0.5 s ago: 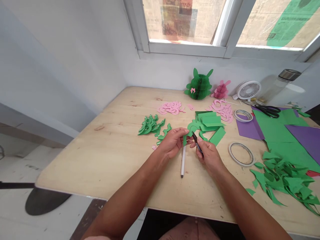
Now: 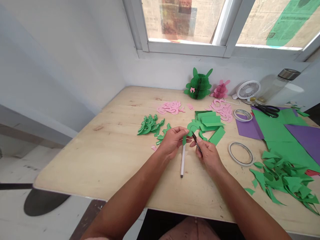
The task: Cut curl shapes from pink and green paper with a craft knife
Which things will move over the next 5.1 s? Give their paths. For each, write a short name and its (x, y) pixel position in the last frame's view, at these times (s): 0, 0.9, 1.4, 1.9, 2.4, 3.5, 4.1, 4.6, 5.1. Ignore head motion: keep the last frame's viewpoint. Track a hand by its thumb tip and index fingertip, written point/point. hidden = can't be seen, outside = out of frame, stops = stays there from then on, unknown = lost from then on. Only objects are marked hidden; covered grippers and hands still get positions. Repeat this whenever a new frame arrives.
small black-bladed craft snips: (196, 141) (195, 139) (195, 139) (195, 139) (195, 139) (195, 139) (195, 139) (196, 139) (199, 134)

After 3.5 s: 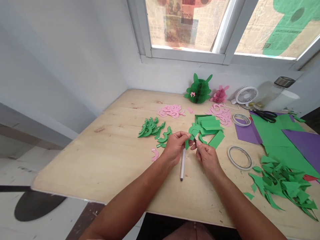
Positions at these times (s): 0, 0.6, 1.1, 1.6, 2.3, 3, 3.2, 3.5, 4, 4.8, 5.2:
green paper curl cutout: (193, 132) (193, 132) (193, 132) (191, 130) (197, 142) (196, 144) (196, 143) (194, 139) (195, 141) stops
small black-bladed craft snips: (195, 142) (196, 142) (196, 142) (199, 137) (208, 140) (208, 140) (208, 139) (205, 141) (206, 139) stops
left hand: (194, 135)/(189, 138) (194, 135)/(189, 138) (194, 135)/(189, 137) (191, 133)/(187, 135) (198, 139)/(195, 141) (198, 141)/(193, 144) (198, 141)/(192, 143) (195, 137)/(190, 140) (197, 139)/(190, 141) stops
right hand: (197, 140)/(192, 152) (197, 140)/(192, 152) (197, 140)/(193, 152) (201, 139)/(195, 148) (199, 142)/(205, 147) (199, 142)/(204, 147) (200, 141)/(204, 146) (205, 137)/(200, 145) (199, 141)/(201, 145) (197, 143)/(199, 145) (198, 143)/(202, 147)

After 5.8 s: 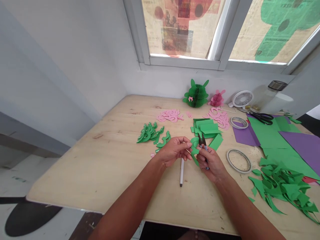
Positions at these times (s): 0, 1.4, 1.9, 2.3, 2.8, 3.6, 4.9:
green paper curl cutout: (195, 147) (187, 140) (188, 142) stops
small black-bladed craft snips: (203, 143) (195, 149) (196, 152) (195, 151) stops
left hand: (195, 145)/(190, 147) (187, 137)/(182, 139) (190, 139)/(184, 141) (189, 140)/(184, 142) (191, 139)/(185, 142) stops
right hand: (196, 147)/(202, 151) (195, 146)/(191, 158) (195, 146)/(192, 159) (194, 146)/(191, 158) (194, 145)/(194, 159) (194, 146)/(197, 161) (193, 144)/(201, 161)

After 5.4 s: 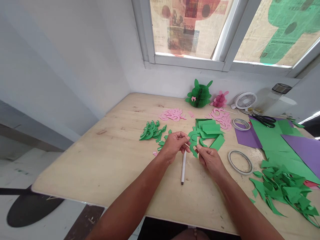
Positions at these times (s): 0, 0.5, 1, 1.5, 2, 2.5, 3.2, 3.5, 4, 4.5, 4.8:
right hand: (197, 144)/(202, 160) (196, 143)/(199, 158) (197, 143)/(196, 156) stops

